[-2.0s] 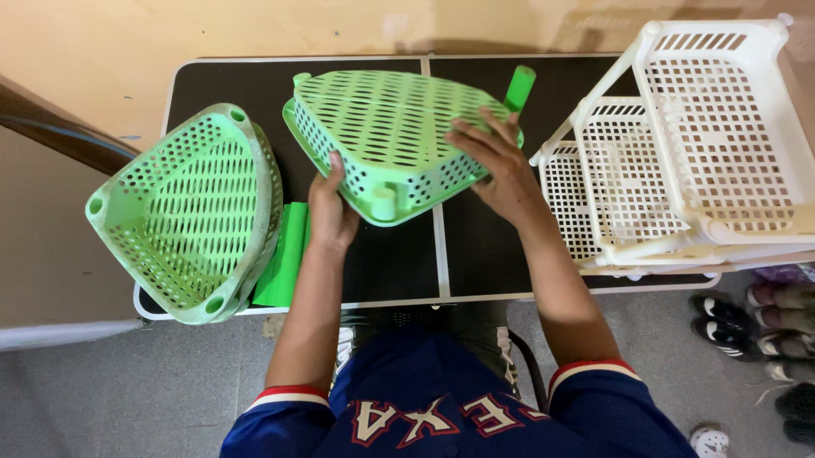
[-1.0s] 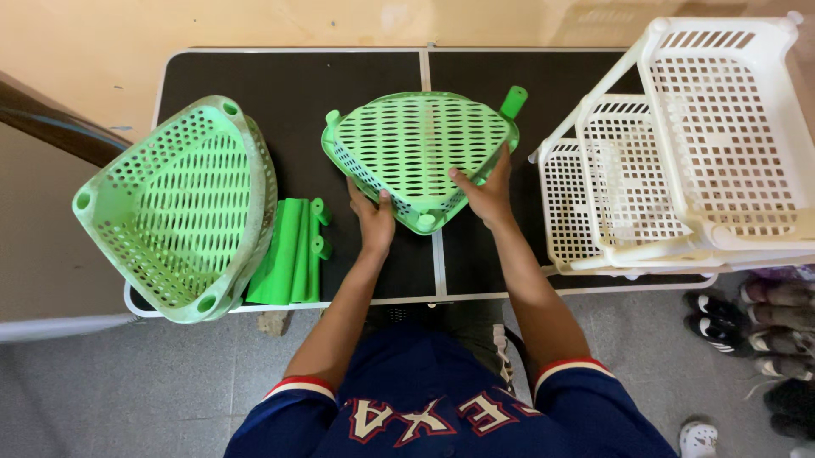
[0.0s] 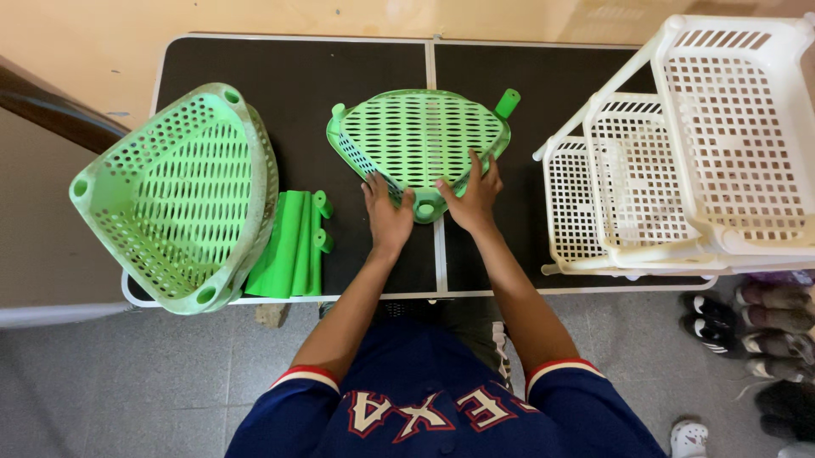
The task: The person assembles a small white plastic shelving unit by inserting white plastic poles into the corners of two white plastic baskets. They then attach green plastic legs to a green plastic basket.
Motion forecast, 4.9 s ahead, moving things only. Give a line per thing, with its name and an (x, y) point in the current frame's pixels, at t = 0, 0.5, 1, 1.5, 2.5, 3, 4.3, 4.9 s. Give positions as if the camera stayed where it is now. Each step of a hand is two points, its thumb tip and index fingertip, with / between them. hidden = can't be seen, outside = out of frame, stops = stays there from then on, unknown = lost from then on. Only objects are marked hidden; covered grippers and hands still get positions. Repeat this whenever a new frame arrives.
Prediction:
green perforated corner basket: (419, 149) (407, 155) (407, 155) (407, 155) (407, 155) (414, 147) (389, 111) (382, 96)
short green plastic leg: (322, 242) (313, 243) (304, 244) (285, 247) (387, 195) (430, 215) (452, 166) (443, 178)
left hand: (411, 189)/(374, 169) (351, 185)/(350, 176) (268, 246)/(265, 237) (291, 267)/(258, 243) (385, 212)/(372, 198) (409, 226)/(399, 212) (389, 188)/(391, 168) (402, 193)/(392, 160)
right hand: (437, 181)/(472, 147) (411, 170)/(412, 162) (291, 272)/(284, 236) (287, 248)/(281, 236) (393, 207)/(388, 189) (431, 223)/(428, 202) (456, 170)/(464, 142) (444, 179)/(461, 149)

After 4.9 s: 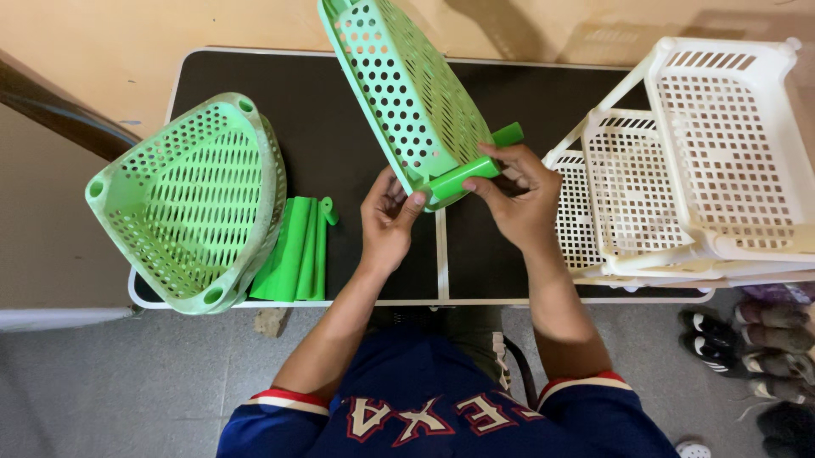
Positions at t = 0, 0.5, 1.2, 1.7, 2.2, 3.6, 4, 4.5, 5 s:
green perforated corner basket: (405, 99) (396, 81) (401, 87) (406, 152) (439, 179) (434, 165) (429, 172) stops
short green plastic leg: (463, 178) (462, 182) (481, 187) (515, 182) (537, 140) (503, 139) stops
left hand: (423, 193)/(413, 161) (429, 196)/(415, 159) (423, 201)/(413, 164) (299, 160)/(336, 159) (373, 192)/(379, 180) (410, 199)/(397, 185) (349, 214)/(344, 205) (308, 233)/(307, 221) (314, 221)/(312, 211)
right hand: (465, 179)/(482, 150) (466, 182)/(482, 154) (483, 182)/(488, 169) (508, 184)/(516, 163) (530, 150)/(551, 117) (465, 185)/(487, 156) (379, 200)/(378, 182) (317, 225)/(312, 205) (307, 213)/(301, 182)

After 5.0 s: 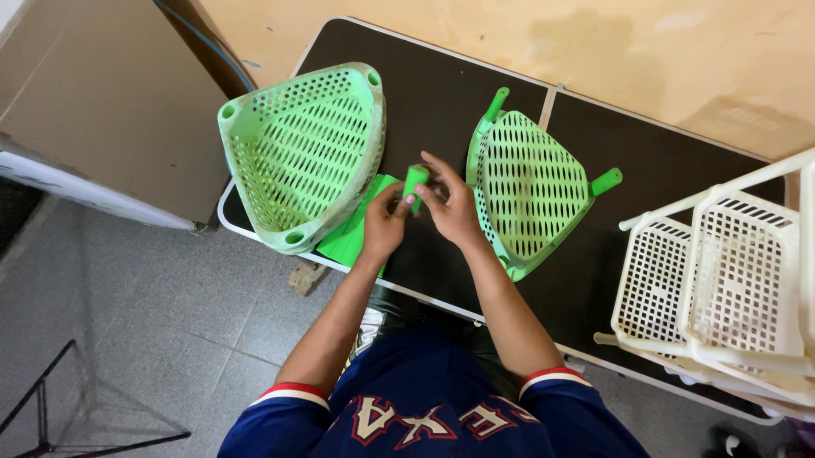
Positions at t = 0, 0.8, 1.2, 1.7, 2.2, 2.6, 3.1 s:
green perforated corner basket: (526, 188) (526, 188) (533, 184) (553, 166) (561, 164) (570, 140) (587, 139)
short green plastic leg: (605, 182) (605, 182) (605, 182) (631, 171) (628, 185) (618, 167) (645, 166)
short green plastic leg: (415, 184) (527, 204) (563, 225) (607, 209) (616, 208) (627, 217) (625, 233)
left hand: (415, 197)/(415, 187) (504, 214)/(497, 201) (502, 236)/(487, 230) (529, 222)/(535, 206) (548, 226)/(552, 205) (559, 225)/(564, 193) (559, 235)/(568, 204)
right hand: (418, 188)/(423, 157) (525, 204)/(532, 194) (564, 222)/(565, 217) (613, 209)/(628, 190) (609, 209)/(636, 182) (631, 215)/(659, 197) (626, 233)/(659, 212)

